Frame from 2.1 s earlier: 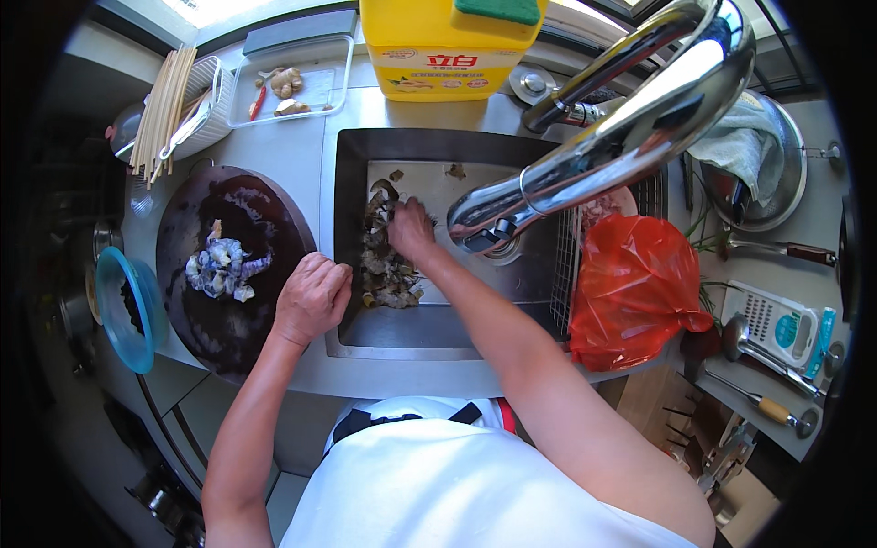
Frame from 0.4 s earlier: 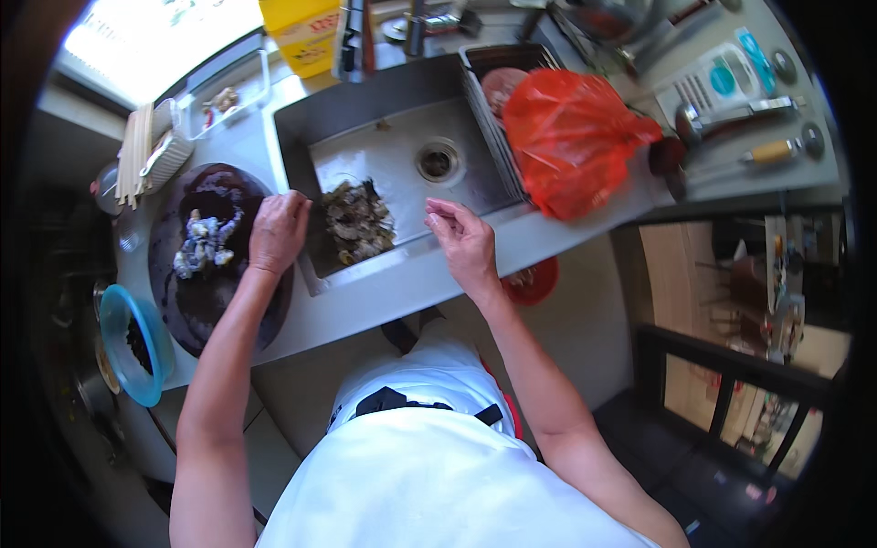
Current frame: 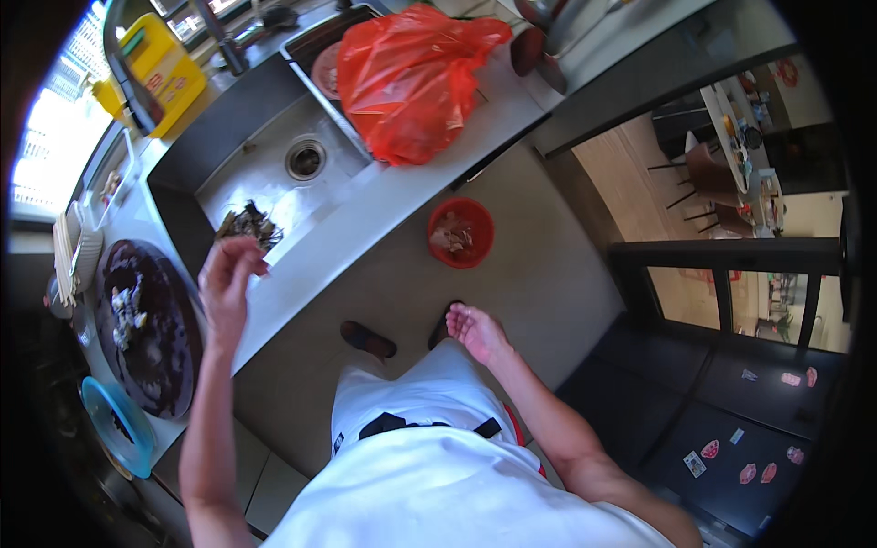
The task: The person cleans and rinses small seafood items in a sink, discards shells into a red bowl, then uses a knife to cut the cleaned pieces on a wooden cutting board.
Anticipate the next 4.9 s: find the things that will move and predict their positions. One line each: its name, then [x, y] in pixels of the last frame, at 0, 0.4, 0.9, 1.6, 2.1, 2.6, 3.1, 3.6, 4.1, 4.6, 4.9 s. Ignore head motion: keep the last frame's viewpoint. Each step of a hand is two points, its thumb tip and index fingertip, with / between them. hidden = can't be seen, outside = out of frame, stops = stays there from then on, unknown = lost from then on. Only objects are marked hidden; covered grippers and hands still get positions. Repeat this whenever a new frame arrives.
red plastic waste bin: [460, 233] [460, 233] [449, 234] [402, 314] [334, 364] [320, 393] [334, 398] [333, 392] stops
bunch of shrimp shells: [251, 227] [251, 227] [251, 227] [251, 227] [251, 227] [251, 227] [251, 227] [247, 259] [249, 275] [248, 282] [246, 281]
left hand: [249, 251]/[254, 245] [425, 260]/[426, 258] [423, 255]/[418, 258] [386, 347]/[372, 343] [345, 405]/[335, 399] [350, 429]/[340, 429] [368, 428]/[362, 433] [372, 422]/[366, 428] stops
right hand: [463, 308]/[453, 307] [473, 367]/[467, 373] [494, 383]/[483, 392] [495, 340]/[488, 353] [384, 261]/[372, 279] [266, 164]/[268, 166] [253, 208]/[248, 205] [248, 272]/[238, 248] [255, 296]/[258, 272] [257, 297]/[263, 279] [257, 294]/[265, 279]

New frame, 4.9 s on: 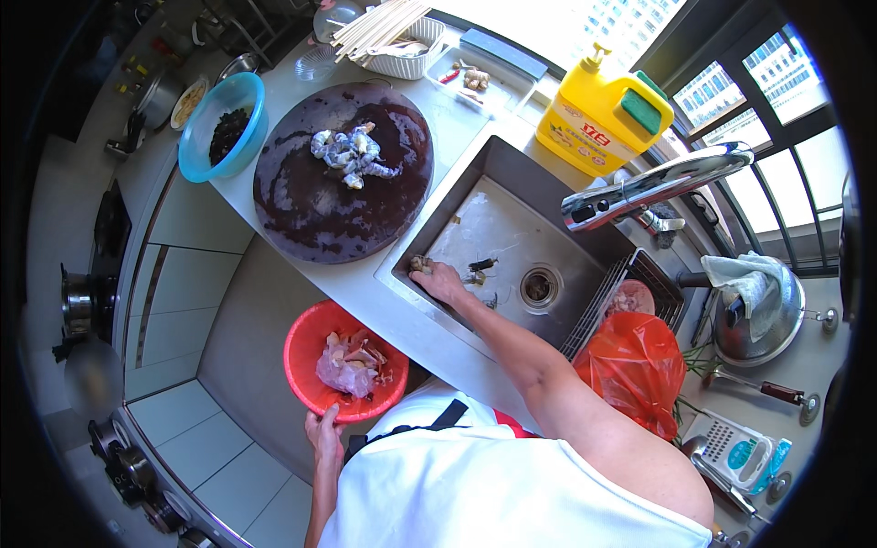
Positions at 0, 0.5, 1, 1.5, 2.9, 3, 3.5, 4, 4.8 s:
bunch of shrimp shells: [425, 270] [424, 270] [425, 270] [441, 281] [329, 363] [324, 362] [353, 357] stops
right hand: [413, 274]/[426, 269] [415, 276]/[426, 273] [417, 276]/[427, 270] [440, 262]/[438, 267] [341, 347]/[339, 337] [336, 354]/[332, 341] [412, 301]/[406, 295] [468, 287]/[473, 286] [417, 256]/[419, 265]

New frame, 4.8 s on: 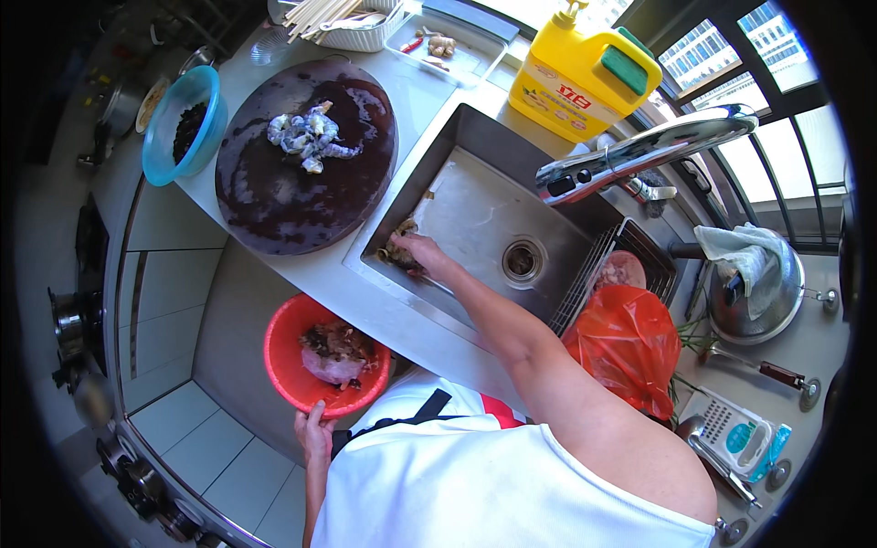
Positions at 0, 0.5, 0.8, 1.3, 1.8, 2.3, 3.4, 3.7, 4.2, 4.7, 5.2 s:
bunch of shrimp shells: [338, 344] [339, 343] [338, 344] [330, 340] [339, 348] [336, 348] [330, 350] [313, 363] [332, 350] [330, 351] [321, 353]
right hand: [392, 236]/[396, 245] [386, 242]/[387, 248] [396, 238]/[394, 243] [314, 372]/[317, 360] [431, 204]/[435, 192] [394, 242]/[399, 243] [331, 299]/[321, 301] [309, 344]/[303, 332] [364, 292]/[359, 268] [365, 325]/[352, 319] [340, 371]/[322, 356]

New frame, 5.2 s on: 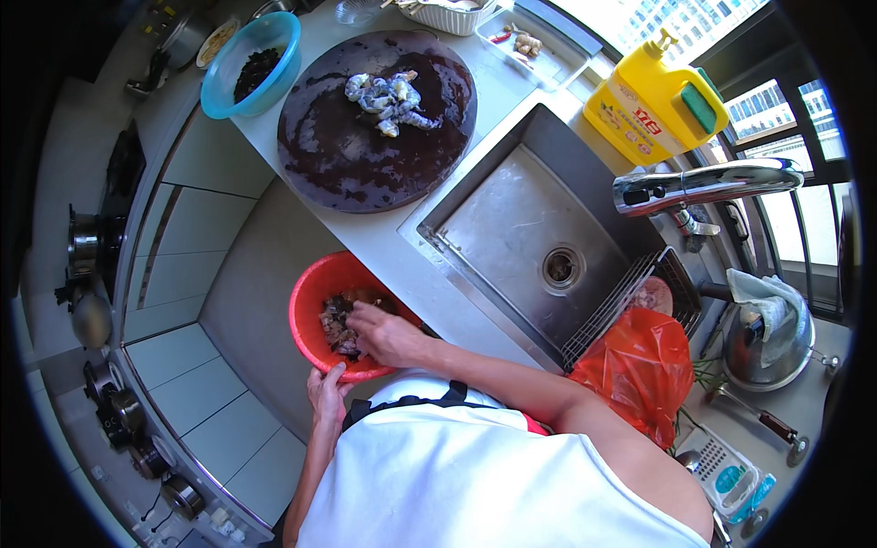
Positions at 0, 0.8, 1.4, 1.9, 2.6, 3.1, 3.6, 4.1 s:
right hand: [364, 340]/[350, 322] [453, 228]/[452, 222] [433, 237]/[420, 236] [343, 325]/[330, 313] [342, 338]/[332, 319] [507, 246]/[505, 242] [540, 273]/[540, 273] [545, 268]/[551, 269]

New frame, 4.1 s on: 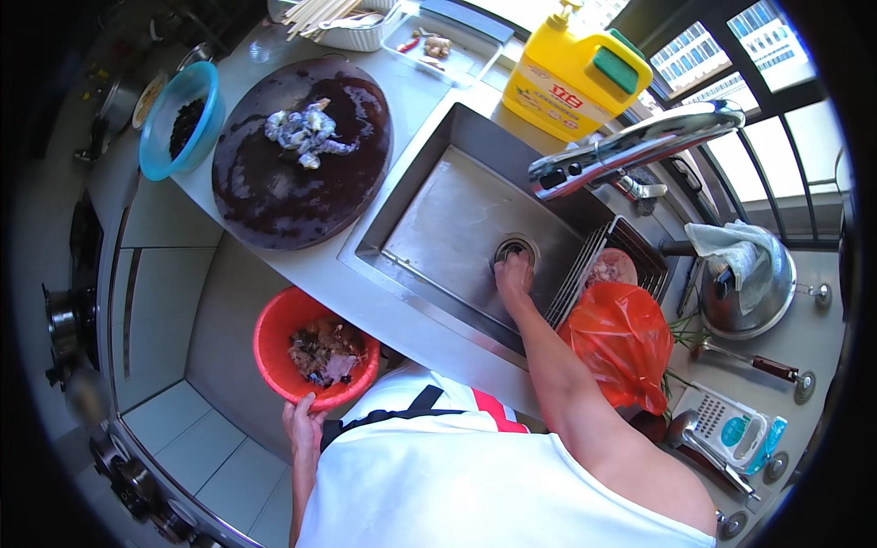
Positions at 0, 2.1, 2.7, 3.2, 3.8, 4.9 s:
red plastic waste bin: [317, 349] [301, 353] [300, 353] [296, 356] stops
bunch of shrimp shells: [325, 349] [299, 347] [303, 346] [311, 351] [306, 338] [306, 338]
metal sink strainer: [514, 253] [298, 340] [302, 330] [282, 333] [514, 256] [512, 259]
left hand: [308, 394]/[303, 388] [312, 414]/[302, 404] [312, 417]/[303, 406] [305, 419]/[293, 402] [293, 414]/[285, 398] [293, 417]/[286, 400]
right hand: [501, 263]/[507, 262] [312, 309]/[319, 313] [309, 305]/[317, 309] [301, 311]/[304, 318] [511, 258]/[512, 260] [489, 287]/[501, 279]

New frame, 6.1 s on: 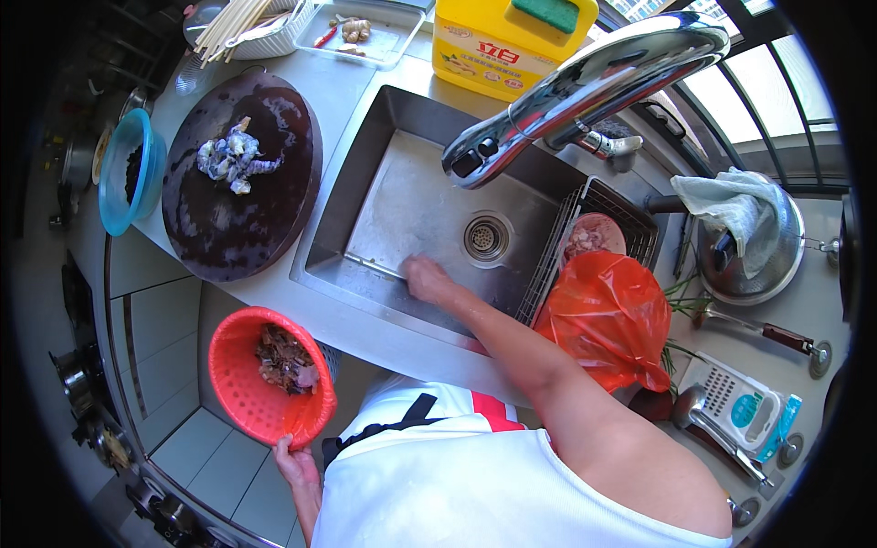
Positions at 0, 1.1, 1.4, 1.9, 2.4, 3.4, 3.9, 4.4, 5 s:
red plastic waste bin: [273, 378] [273, 382] [274, 382] [273, 381] [276, 381] [282, 388] [301, 374] stops
bunch of shrimp shells: [284, 358] [284, 361] [285, 360] [285, 360] [288, 361] [295, 374] [320, 351] [318, 365] [317, 367]
left hand: [287, 438]/[279, 423] [288, 441]/[282, 429] [291, 439]/[284, 427] [290, 439]/[284, 428] [293, 442]/[284, 427] [293, 442]/[282, 430] [304, 427]/[297, 416] stops
right hand: [412, 274]/[410, 273] [365, 261]/[355, 258] [396, 258]/[389, 258] [365, 244]/[353, 242] [374, 237]/[364, 227] [374, 277]/[359, 274] [299, 379]/[281, 374] [388, 239]/[374, 231] [358, 270]/[345, 267]

